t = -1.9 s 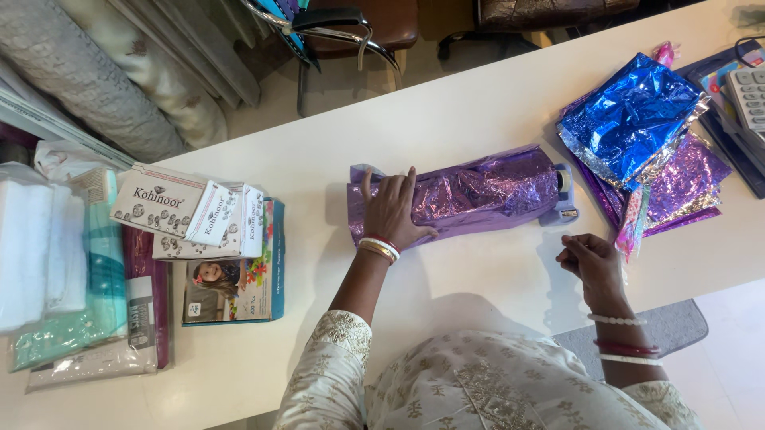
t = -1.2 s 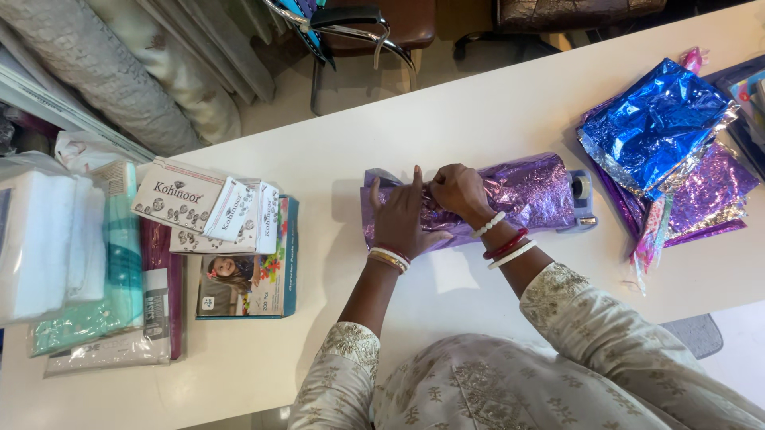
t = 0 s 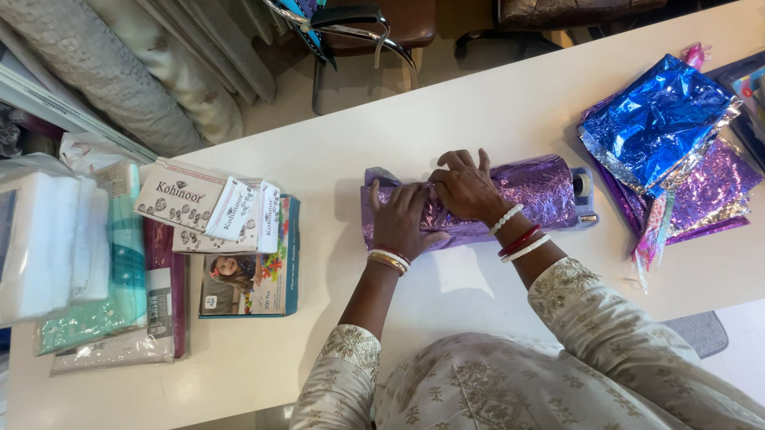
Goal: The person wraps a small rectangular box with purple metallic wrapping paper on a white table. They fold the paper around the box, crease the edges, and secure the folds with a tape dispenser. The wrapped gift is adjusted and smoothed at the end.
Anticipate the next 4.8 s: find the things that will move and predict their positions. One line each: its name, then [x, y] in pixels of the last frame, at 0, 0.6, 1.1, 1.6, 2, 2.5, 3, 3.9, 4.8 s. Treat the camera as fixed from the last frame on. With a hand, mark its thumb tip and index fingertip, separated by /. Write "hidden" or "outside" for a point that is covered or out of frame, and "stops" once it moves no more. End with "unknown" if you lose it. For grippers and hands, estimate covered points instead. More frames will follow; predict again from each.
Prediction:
box wrapped in purple metallic paper: [469, 204] [454, 236] [439, 208] [457, 237] [474, 249] [477, 253] [480, 261] [477, 251] [470, 256]
left hand: [451, 241]/[424, 186] [420, 245]/[391, 236] [438, 204]/[393, 183] [466, 261]/[414, 190] [479, 273]/[431, 205] [470, 267]/[420, 203] [477, 266]/[443, 209] [458, 270]/[454, 226] [479, 275]/[466, 226]
right hand: [438, 183]/[436, 185] [431, 214]/[449, 186] [440, 220]/[459, 169] [462, 257]/[473, 223] [502, 277]/[534, 203] [484, 202]/[481, 184] [461, 213]/[453, 208] [543, 220]/[541, 226] [469, 277]/[485, 228]

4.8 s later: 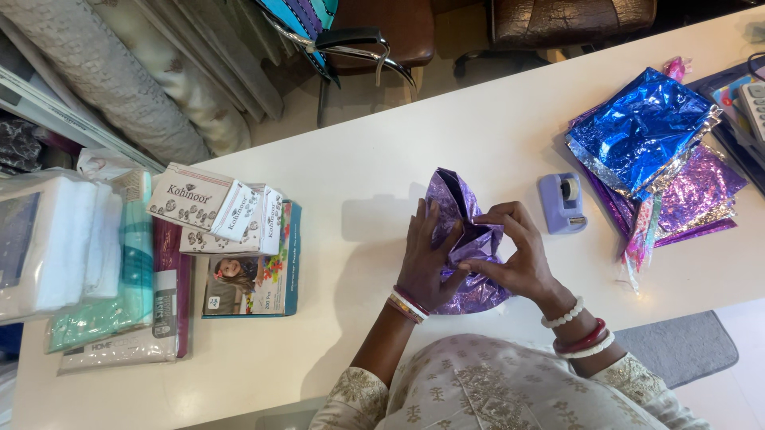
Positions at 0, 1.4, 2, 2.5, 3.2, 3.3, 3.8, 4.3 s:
left hand: [472, 266]/[460, 220] [461, 245]/[465, 230] [454, 245]/[464, 229] [466, 211]/[459, 198] [425, 220]/[419, 217] [433, 242]/[426, 239] [465, 264]/[455, 244] [463, 246]/[452, 234]
right hand: [463, 267]/[477, 220] [472, 251]/[468, 232] [469, 250]/[478, 233] [473, 249]/[478, 240] [470, 231]/[484, 215] [470, 231]/[486, 217] [472, 227]/[487, 210] [477, 243]/[486, 215]

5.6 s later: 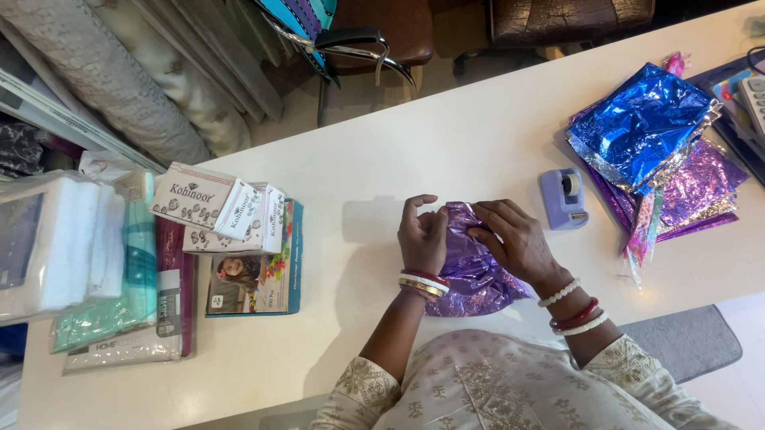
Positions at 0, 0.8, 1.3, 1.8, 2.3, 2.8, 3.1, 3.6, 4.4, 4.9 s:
left hand: [444, 208]/[438, 201] [449, 212]/[455, 209] [462, 221]/[449, 226] [451, 218]/[446, 235] [449, 217]/[447, 238] [462, 241]/[451, 233] [458, 240]/[443, 240] [448, 237]/[440, 242] [447, 250]/[437, 248] [442, 247]/[436, 254]
right hand: [469, 232]/[474, 210] [465, 235]/[470, 224] [464, 230]/[478, 223] [465, 218]/[477, 226] [461, 247]/[472, 229] [463, 249]/[474, 237] [467, 251]/[479, 240] [466, 245]/[476, 241] [474, 253]/[484, 244] [478, 246]/[478, 242]

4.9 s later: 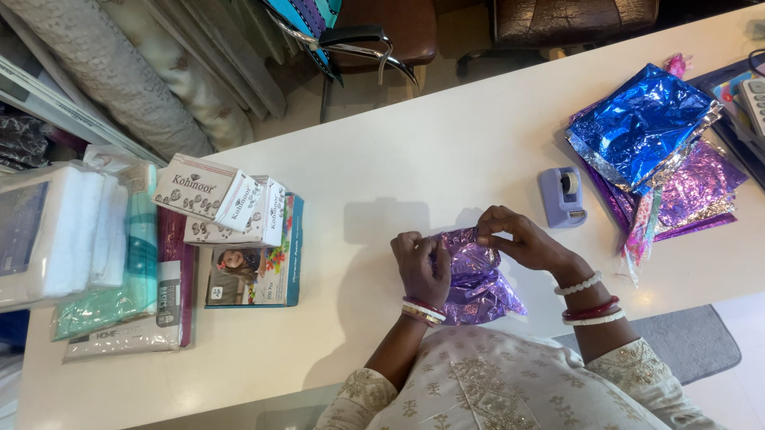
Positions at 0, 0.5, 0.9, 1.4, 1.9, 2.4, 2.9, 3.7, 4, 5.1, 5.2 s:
left hand: [443, 244]/[437, 250] [442, 242]/[437, 249] [442, 242]/[436, 248] [464, 250]/[452, 232] [481, 264]/[447, 201] [472, 240]/[471, 229] [476, 235]/[467, 234] [473, 244]/[462, 223] [460, 225]/[458, 231] [453, 214]/[449, 213] [459, 228]/[451, 225]
right hand: [479, 244]/[479, 240] [495, 256]/[495, 252] [498, 266]/[498, 252] [492, 263]/[495, 249] [498, 260]/[498, 235] [489, 258]/[489, 230] [487, 253]/[496, 234] [476, 237]/[479, 210] [473, 237]/[487, 223] [462, 246]/[472, 235] [463, 246]/[473, 238]

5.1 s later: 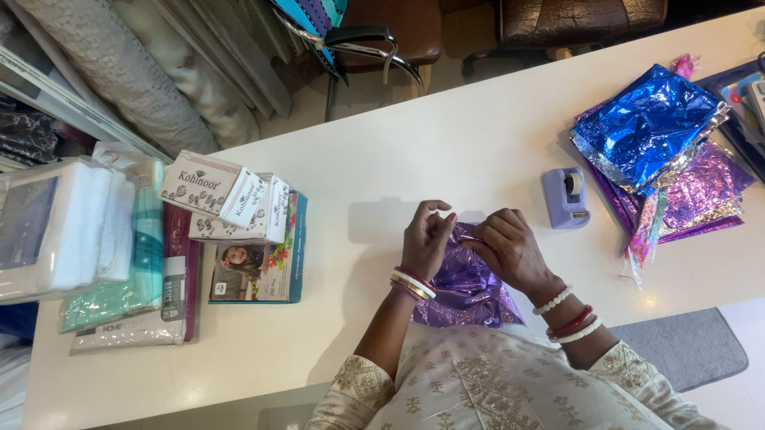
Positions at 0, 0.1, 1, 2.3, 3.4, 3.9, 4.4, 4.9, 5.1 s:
box wrapped in purple metallic paper: [465, 274] [465, 273] [467, 278] [462, 281] [464, 283] [468, 285] [465, 281] [467, 263] [468, 240]
left hand: [455, 214]/[451, 213] [461, 228]/[453, 225] [445, 232]/[440, 240] [456, 259]/[442, 254] [443, 258]/[434, 266] [469, 283]/[472, 264] [467, 285]/[471, 264] [459, 256]/[477, 238] [456, 234]/[474, 211]
right hand: [463, 246]/[474, 235] [464, 246]/[474, 238] [467, 248]/[467, 240] [474, 267]/[483, 260] [473, 261]/[483, 260] [478, 262]/[481, 252] [577, 191]/[586, 197] [582, 199]/[583, 211] [590, 202]/[585, 210]

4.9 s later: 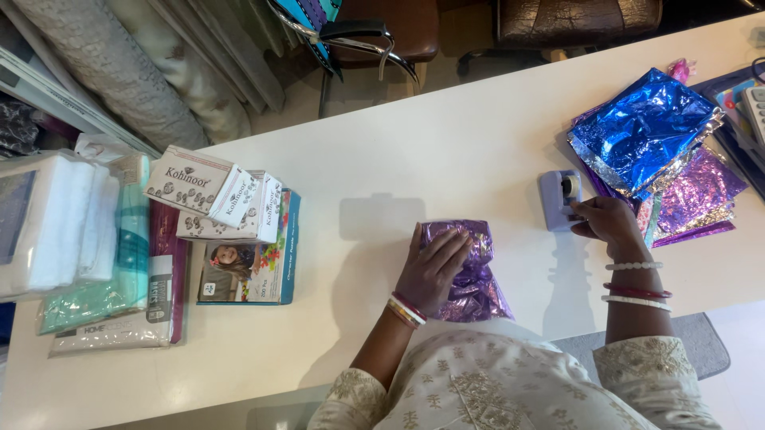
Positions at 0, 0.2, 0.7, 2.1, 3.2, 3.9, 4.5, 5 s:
box wrapped in purple metallic paper: [461, 266] [462, 243] [470, 203] [472, 197] [470, 201] [472, 202] stops
left hand: [453, 259]/[471, 241] [451, 236]/[469, 214] [460, 195]/[479, 167] [463, 197]/[482, 169] [464, 183]/[472, 162] [465, 182]/[474, 166] [466, 184]/[475, 164] [465, 185]/[481, 166]
right hand: [574, 202]/[575, 214] [582, 206]/[577, 214] [586, 218]/[583, 223] [565, 235]/[563, 241] [485, 163]/[492, 157] [491, 158]/[501, 152] [488, 148]/[498, 138] [483, 165]/[500, 147]

